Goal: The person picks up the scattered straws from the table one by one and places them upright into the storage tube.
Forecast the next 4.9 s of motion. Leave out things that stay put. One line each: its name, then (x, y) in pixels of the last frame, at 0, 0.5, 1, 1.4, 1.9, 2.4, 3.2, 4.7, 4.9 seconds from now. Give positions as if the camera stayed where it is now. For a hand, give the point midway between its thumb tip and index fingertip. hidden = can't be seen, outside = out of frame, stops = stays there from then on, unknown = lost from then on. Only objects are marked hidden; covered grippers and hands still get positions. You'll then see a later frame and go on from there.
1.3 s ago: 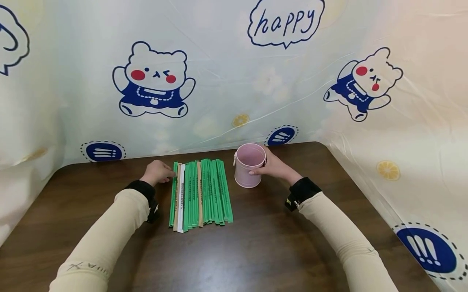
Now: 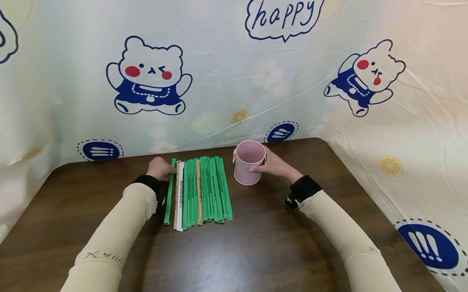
green paper-wrapped straw: (170, 191) (166, 188) (184, 148) (220, 109) (253, 122) (255, 138) (258, 142) (252, 142) (252, 142)
left hand: (165, 171) (163, 167) (182, 122) (214, 86) (247, 104) (252, 124) (254, 132) (229, 122) (210, 121)

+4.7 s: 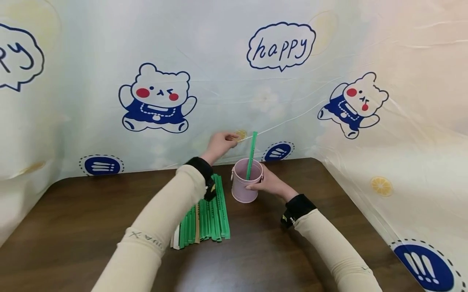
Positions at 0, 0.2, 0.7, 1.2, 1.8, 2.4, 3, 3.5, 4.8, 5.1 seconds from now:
brown paper-wrapped straw: (181, 201) (181, 201) (181, 201) (181, 201) (181, 201) (168, 214) (164, 217) (155, 215) (172, 176) (181, 165)
left hand: (230, 140) (212, 138) (168, 156) (162, 178) (168, 184) (168, 187) (167, 189) (165, 187) (176, 145) (182, 135)

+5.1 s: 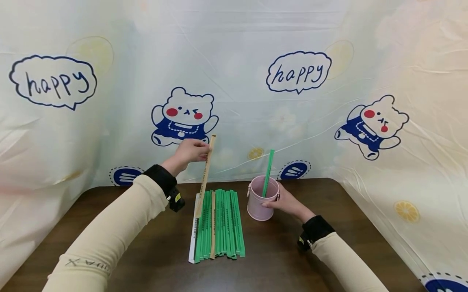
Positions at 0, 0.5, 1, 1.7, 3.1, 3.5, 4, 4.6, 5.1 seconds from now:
brown paper-wrapped straw: (206, 176) (231, 145) (258, 153) (264, 170) (265, 174) stops
left hand: (203, 149) (223, 123) (251, 132) (260, 155) (241, 163) (222, 162) (205, 172) (187, 201) (188, 205)

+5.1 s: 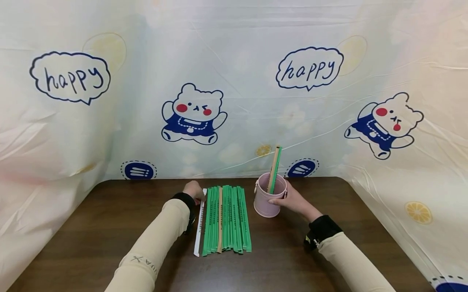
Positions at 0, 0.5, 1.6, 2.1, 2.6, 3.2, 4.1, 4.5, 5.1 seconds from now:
white paper-wrapped straw: (200, 222) (196, 223) (194, 222) (193, 221) (197, 197) (218, 171) (265, 163) (268, 170) (265, 171)
left hand: (196, 200) (194, 200) (193, 199) (192, 198) (199, 173) (217, 146) (262, 144) (264, 157) (260, 160)

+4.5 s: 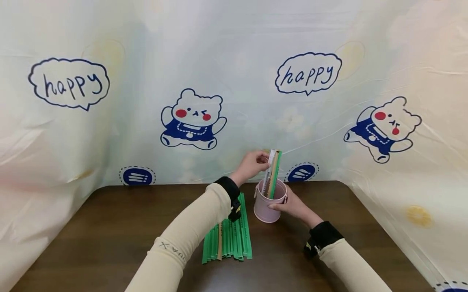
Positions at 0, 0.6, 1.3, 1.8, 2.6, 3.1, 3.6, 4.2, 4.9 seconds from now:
green paper-wrapped straw: (206, 238) (206, 238) (206, 238) (206, 238) (206, 228) (201, 229) (200, 226) (213, 208) (223, 188)
left hand: (264, 161) (259, 164) (252, 164) (206, 188) (199, 202) (200, 201) (196, 197) (209, 179) (214, 159)

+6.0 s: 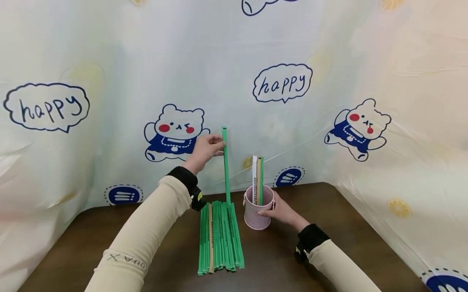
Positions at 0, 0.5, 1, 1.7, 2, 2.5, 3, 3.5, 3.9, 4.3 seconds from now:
green paper-wrapped straw: (227, 165) (242, 155) (248, 169) (251, 180) (252, 179) stops
left hand: (218, 140) (230, 132) (240, 148) (244, 166) (244, 169) (245, 170) (245, 169) (246, 167) (244, 168) (230, 167)

